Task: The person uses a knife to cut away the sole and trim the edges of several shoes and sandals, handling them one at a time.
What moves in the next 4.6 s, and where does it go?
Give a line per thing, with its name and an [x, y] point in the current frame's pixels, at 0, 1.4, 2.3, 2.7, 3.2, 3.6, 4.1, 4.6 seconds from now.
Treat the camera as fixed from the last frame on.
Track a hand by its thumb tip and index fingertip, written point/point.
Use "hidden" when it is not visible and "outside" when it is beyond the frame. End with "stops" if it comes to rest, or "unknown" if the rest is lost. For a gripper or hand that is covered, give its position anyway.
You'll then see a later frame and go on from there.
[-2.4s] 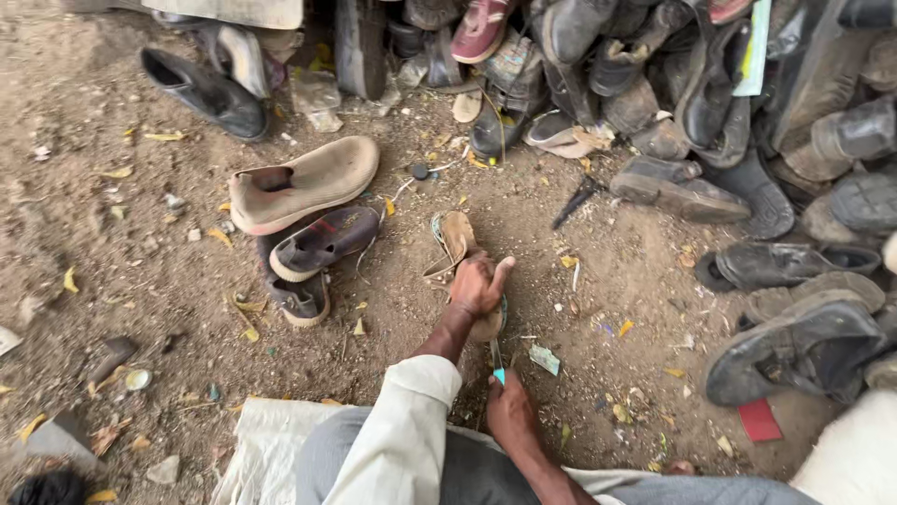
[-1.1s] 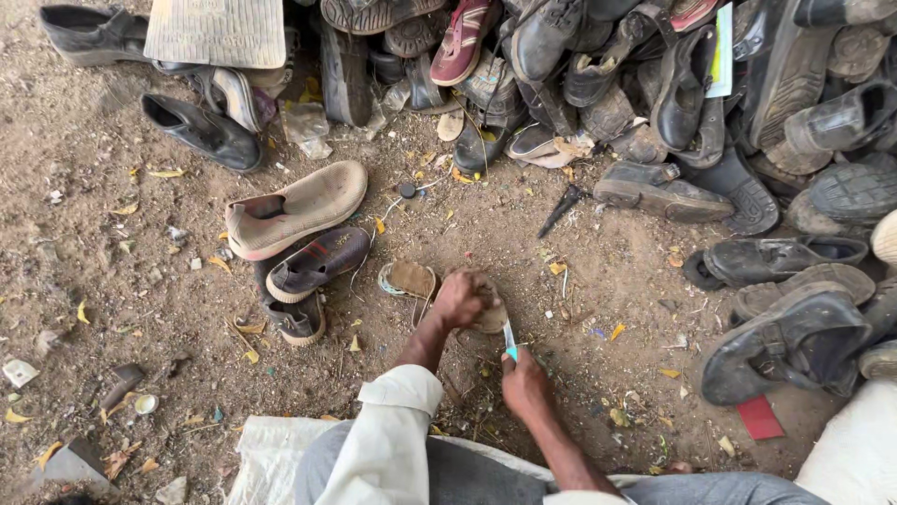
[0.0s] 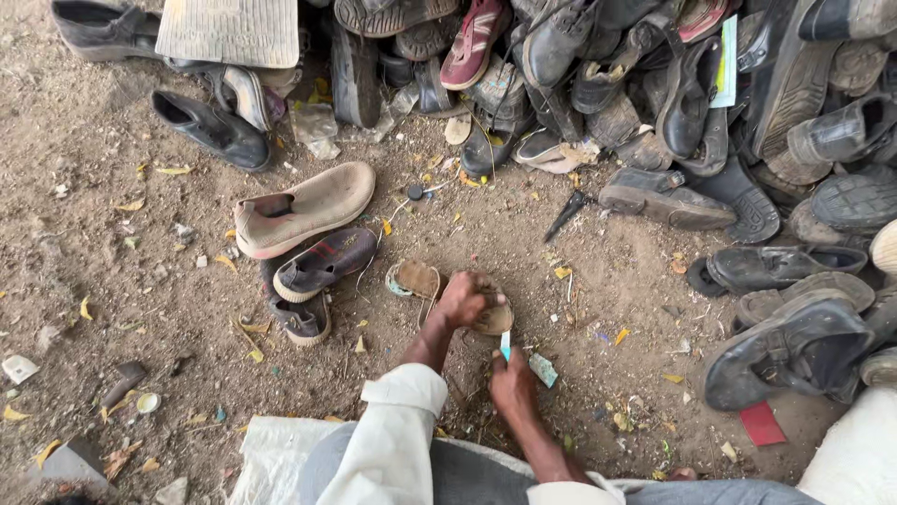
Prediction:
knife with turquoise handle: [506, 345] [519, 332] [512, 361] [510, 372] [508, 370] [508, 373] [517, 350] [491, 337]
small sandal with pale green sole: [450, 296] [453, 332] [451, 330] [450, 332] [446, 352] [439, 341] [450, 349] [442, 349]
tan sandal insole with straps: [451, 295] [448, 336] [445, 332] [443, 334] [438, 359] [435, 344] [443, 353] [434, 354]
left hand: [502, 297]/[497, 297] [504, 289]/[492, 291] [505, 279]/[492, 296] [504, 276]/[490, 294] [484, 308]/[464, 313] [478, 295]/[466, 313] [476, 331]/[479, 337] [473, 334]/[465, 345]
right hand: [496, 356]/[500, 361] [517, 343]/[522, 351] [509, 378]/[518, 384] [506, 390]/[515, 394] [512, 393]/[517, 386] [517, 396]/[517, 381] [525, 364]/[523, 362] [499, 347]/[503, 357]

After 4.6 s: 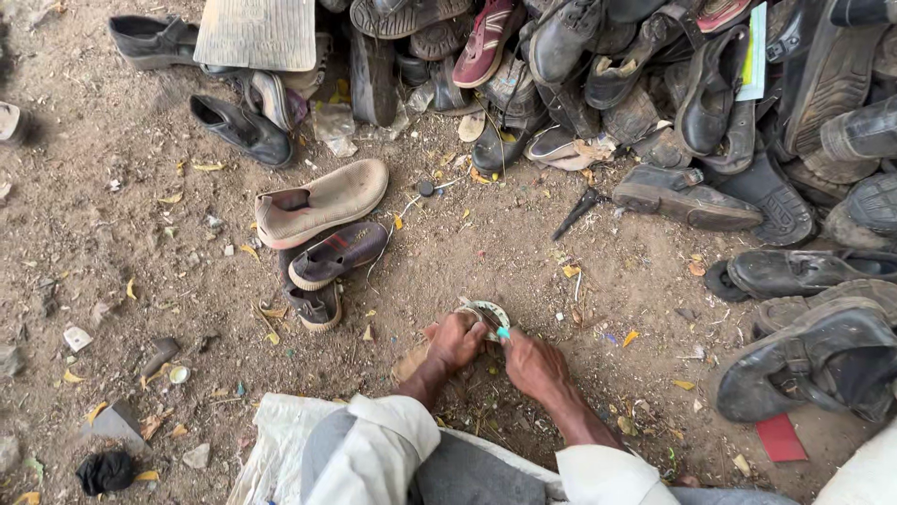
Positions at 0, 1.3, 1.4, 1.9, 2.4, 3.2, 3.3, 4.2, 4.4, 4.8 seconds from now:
knife with turquoise handle: [499, 330] [521, 338] [521, 338] [522, 352] [524, 343] [528, 347] [527, 346] [530, 270] [528, 269] [526, 322]
small sandal with pale green sole: [451, 339] [463, 316] [462, 318] [465, 320] [464, 320] [467, 321] [468, 320] [476, 311] stops
tan sandal insole with straps: [443, 344] [453, 318] [452, 319] [456, 320] stops
left hand: [482, 326]/[475, 336] [507, 314]/[490, 322] [499, 316]/[486, 328] [502, 327]/[485, 338] [501, 330]/[488, 335] [501, 328]/[492, 339] [503, 327]/[492, 336] [493, 317]/[504, 322] stops
right hand: [507, 339]/[511, 350] [521, 349]/[529, 357] [525, 354]/[533, 362] [530, 367]/[536, 368] [528, 356]/[535, 358] [531, 360]/[538, 365] [529, 358]/[537, 364] [523, 283]/[542, 286] [523, 283]/[538, 292] [536, 334]/[539, 338]

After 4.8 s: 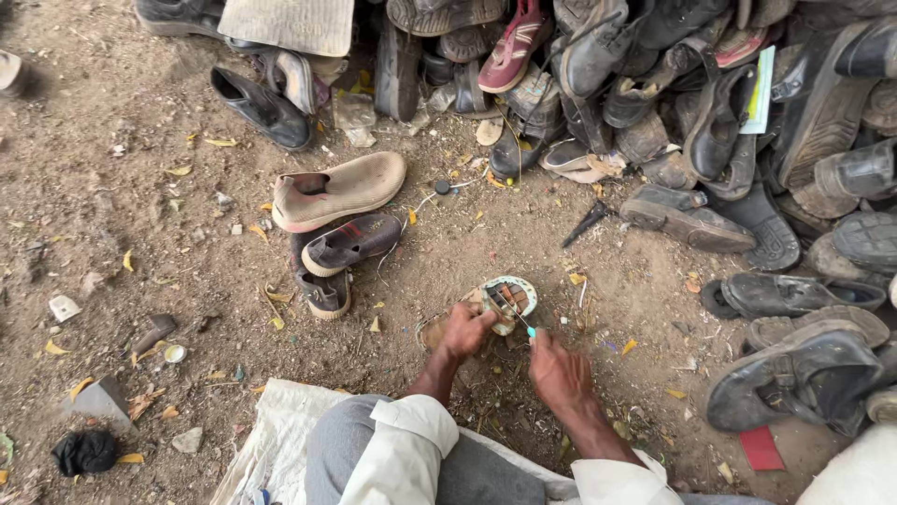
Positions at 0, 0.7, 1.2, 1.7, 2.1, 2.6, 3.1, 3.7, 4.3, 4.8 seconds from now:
knife with turquoise handle: [527, 325] [522, 331] [533, 348] [536, 349] [533, 278] [541, 262] [564, 244] [560, 309] [545, 317] [545, 319]
small sandal with pale green sole: [479, 311] [477, 314] [477, 313] [476, 312] [481, 307] [482, 293] [517, 285] [497, 319] stops
tan sandal insole with straps: [464, 318] [461, 318] [461, 316] [461, 313] [460, 310] [457, 305] [497, 301] [495, 310] stops
left hand: [493, 316]/[502, 321] [496, 319]/[503, 325] [490, 315]/[501, 320] [487, 311]/[492, 315] [486, 316]/[492, 314] [471, 294]/[474, 289] [481, 310]/[489, 290] [517, 327]/[519, 304] [526, 345]/[508, 302] [509, 290]/[510, 293]
right hand: [536, 338]/[538, 342] [526, 345]/[532, 353] [538, 369]/[545, 371] [544, 366]/[547, 364] [518, 293]/[525, 299] [523, 264]/[524, 271] [545, 256]/[552, 263] [561, 317]/[554, 312] [541, 328]/[542, 332] [547, 331]/[542, 331]

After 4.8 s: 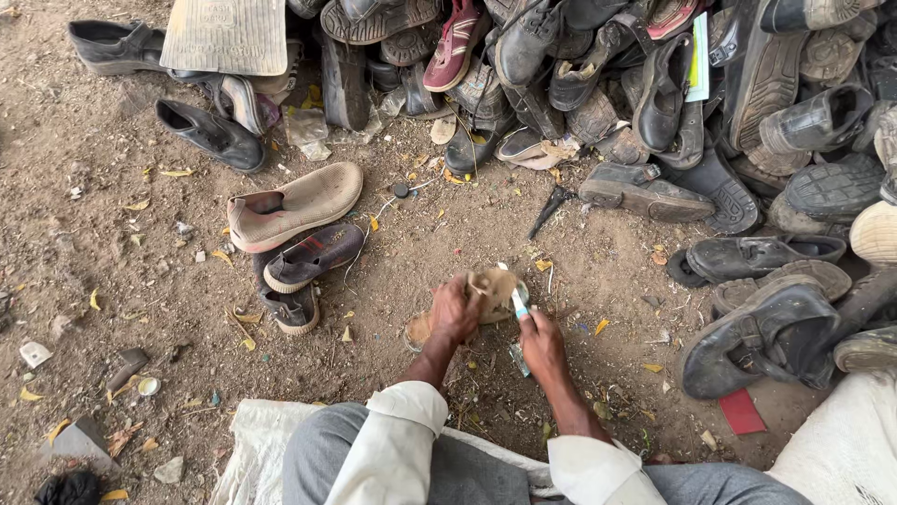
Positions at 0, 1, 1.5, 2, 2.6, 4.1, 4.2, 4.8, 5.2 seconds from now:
knife with turquoise handle: [520, 307] [488, 323] [479, 364] [524, 318] [515, 341] [517, 349] [517, 349] [522, 346] [536, 332]
tan sandal insole with straps: [468, 304] [475, 291] [442, 268] [225, 321] hidden hidden hidden hidden hidden
left hand: [479, 283]/[481, 285] [473, 274]/[472, 278] [417, 254]/[430, 256] [247, 327]/[246, 308] [385, 335]/[374, 307] [453, 314]/[445, 312] [448, 304]/[444, 310] [428, 275]/[428, 272] [488, 336]/[487, 331]
right hand: [523, 318]/[519, 319] [489, 342]/[489, 348] [484, 377]/[488, 382] [531, 342]/[533, 346] [531, 357]/[532, 352] [541, 370]/[536, 346] [539, 370]/[535, 348] [545, 371]/[541, 351] [545, 351]/[549, 337]

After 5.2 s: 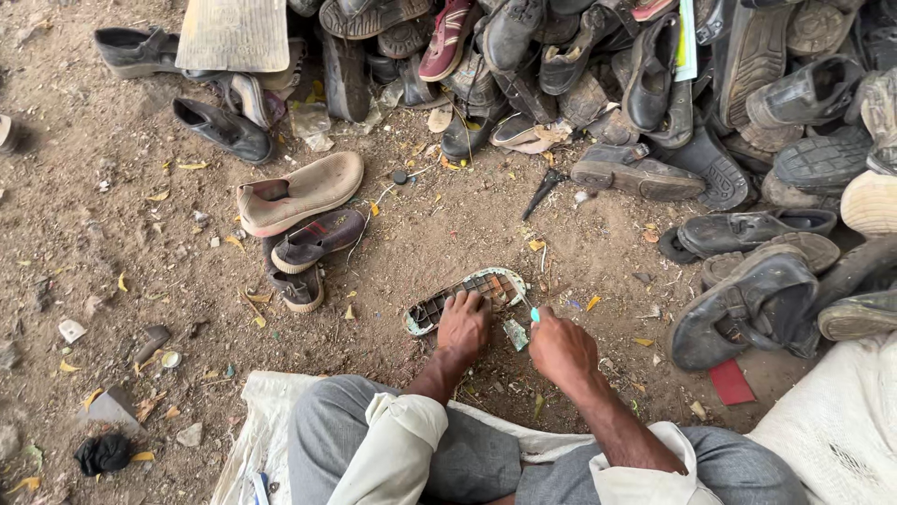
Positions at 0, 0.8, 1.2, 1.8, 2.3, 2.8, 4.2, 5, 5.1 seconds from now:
knife with turquoise handle: [533, 311] [519, 319] [512, 321] [532, 286] [523, 291] [521, 304] [523, 268] [545, 330] [544, 328]
left hand: [487, 316]/[486, 312] [494, 309]/[497, 308] [494, 310]/[500, 309] [508, 297]/[495, 286] [500, 281]/[498, 286] [495, 283]/[497, 290] [165, 308]/[163, 333] [381, 213]/[374, 197] [391, 202]/[385, 191]
right hand: [541, 330]/[546, 317] [529, 338]/[533, 332] [518, 338]/[524, 334] [536, 305]/[540, 307] [530, 310]/[534, 312] [529, 318]/[534, 316] [524, 283]/[530, 285] [553, 340]/[561, 336] [555, 341]/[563, 337]

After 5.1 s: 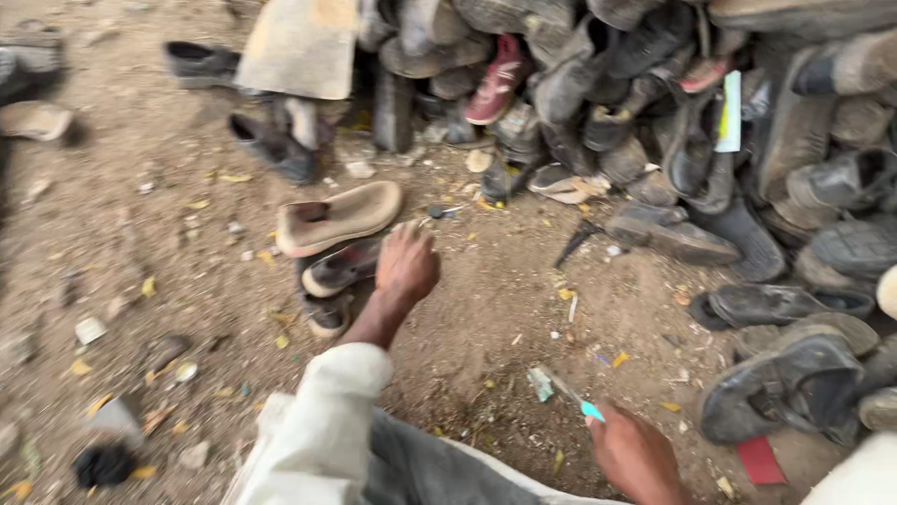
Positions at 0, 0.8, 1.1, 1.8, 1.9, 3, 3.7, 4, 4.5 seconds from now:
knife with turquoise handle: [580, 403] [550, 398] [638, 372] [555, 372] [550, 369] [550, 371] [540, 367] [530, 391] [529, 378]
small dark grey strap shoe: [506, 175] [522, 198] [550, 317] [528, 332] [526, 330] [526, 330] [526, 329] [526, 322] [524, 318]
dusty grey lace-up shoe: [517, 132] [493, 154] [505, 194] [518, 210] stops
left hand: [435, 255]/[429, 242] [526, 215]/[505, 211] [544, 329]/[551, 311] [534, 357]/[517, 347] [532, 355]/[520, 353] [530, 355]/[524, 358] [532, 352]/[530, 348] [536, 344]/[527, 343] [536, 341]/[524, 346]
right hand: [592, 418]/[600, 415] [568, 417]/[573, 419] [648, 394]/[658, 399] [570, 393]/[576, 377] [562, 389]/[568, 382] [559, 389]/[562, 389] [544, 381]/[531, 387] [526, 405]/[517, 408] [523, 392]/[515, 398]

